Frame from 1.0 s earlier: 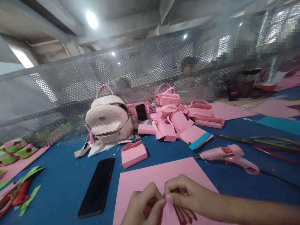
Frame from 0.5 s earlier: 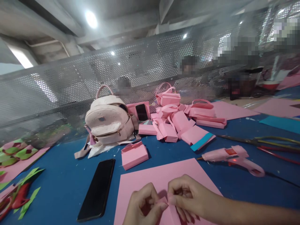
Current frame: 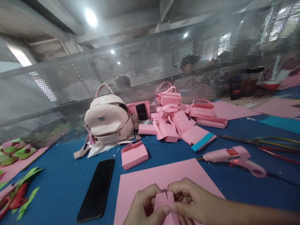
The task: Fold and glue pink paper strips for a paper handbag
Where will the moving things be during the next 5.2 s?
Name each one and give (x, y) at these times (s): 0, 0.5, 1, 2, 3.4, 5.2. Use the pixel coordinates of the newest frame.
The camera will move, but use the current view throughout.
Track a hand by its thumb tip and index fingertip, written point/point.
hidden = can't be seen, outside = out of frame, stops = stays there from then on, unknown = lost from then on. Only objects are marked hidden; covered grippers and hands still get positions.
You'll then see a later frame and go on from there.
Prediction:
wide pink paper piece: (165, 207) (165, 211) (162, 208) (161, 213) (152, 211) (155, 208)
narrow pink paper strip: (171, 201) (172, 202) (173, 200) (171, 195) (169, 189) (170, 186)
left hand: (171, 205)/(161, 205) (169, 203)/(156, 211) (171, 203)/(156, 207) (171, 208)/(158, 208) (170, 210)/(162, 209) unknown
right hand: (165, 209)/(177, 212) (165, 206)/(175, 211) (165, 209)/(173, 209) (168, 214)/(171, 214) (166, 211)/(168, 208) (167, 208)/(171, 215)

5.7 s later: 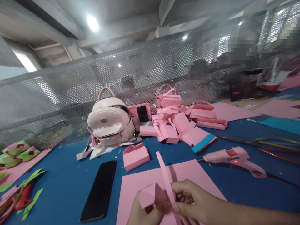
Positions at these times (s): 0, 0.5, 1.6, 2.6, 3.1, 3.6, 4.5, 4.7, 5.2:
wide pink paper piece: (154, 199) (157, 198) (187, 207) (180, 206) (182, 209) (182, 210) (181, 204) (180, 204) (181, 210)
narrow pink paper strip: (167, 182) (167, 181) (167, 199) (167, 201) (168, 202) (167, 207) (166, 199) (164, 200) (163, 198)
right hand: (167, 210)/(175, 211) (168, 206)/(178, 207) (172, 187)/(177, 185) (172, 201)/(185, 200) (173, 199)/(167, 193) (169, 198)/(180, 206) unknown

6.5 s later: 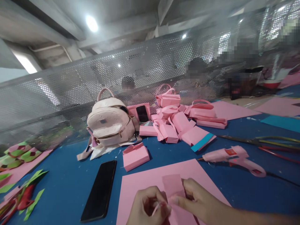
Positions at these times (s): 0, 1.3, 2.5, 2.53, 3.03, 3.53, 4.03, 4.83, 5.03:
wide pink paper piece: (178, 202) (182, 205) (184, 205) (184, 206) (184, 208) (188, 132) (198, 120) stops
narrow pink paper strip: (158, 207) (166, 206) (162, 211) (162, 211) (153, 217) (161, 222) (157, 208) (185, 220) (174, 219)
left hand: (175, 202)/(163, 210) (180, 209)/(168, 213) (176, 207)/(164, 215) (176, 207)/(165, 214) (175, 208)/(168, 213) (155, 187)/(160, 205) (144, 192)/(147, 185) (164, 199)/(168, 192) (147, 192)/(151, 192)
right hand: (172, 194)/(183, 200) (177, 200)/(183, 200) (189, 213)/(184, 204) (188, 213)/(184, 204) (176, 191)/(179, 191) (192, 121)/(201, 129) (271, 143)/(257, 150) outside outside

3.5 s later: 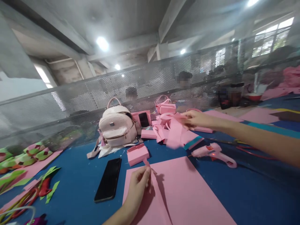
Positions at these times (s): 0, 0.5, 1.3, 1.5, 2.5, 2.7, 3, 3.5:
wide pink paper piece: (177, 131) (187, 124) stops
narrow pink paper strip: (156, 187) (154, 182) (169, 178) (164, 180) (167, 200) (175, 206) (176, 209) (172, 203)
left hand: (152, 165)/(156, 180) (145, 170)/(147, 169) (157, 166)/(161, 166) (148, 164)/(150, 167) (166, 200)/(163, 196) (166, 211)/(168, 208) (169, 204)/(160, 212) (166, 194)/(162, 204)
right hand: (178, 122)/(185, 128) (236, 140)/(228, 145) (184, 197)/(173, 193) (186, 190)/(183, 199) (199, 213)/(194, 210) (203, 205)/(189, 197) (199, 202)/(185, 197) (177, 182)/(179, 188)

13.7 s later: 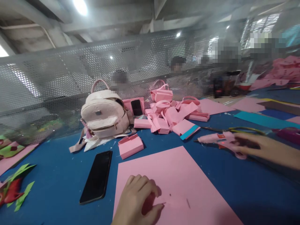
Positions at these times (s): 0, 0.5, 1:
narrow pink paper strip: (174, 201) (176, 193) (165, 174)
pink hot glue gun: (223, 140) (233, 143) (233, 143)
left hand: (160, 200)/(158, 198) (165, 193)/(160, 193) (156, 175)/(157, 175)
right hand: (231, 144)/(227, 141) (191, 198)/(183, 191) (172, 173)/(176, 175)

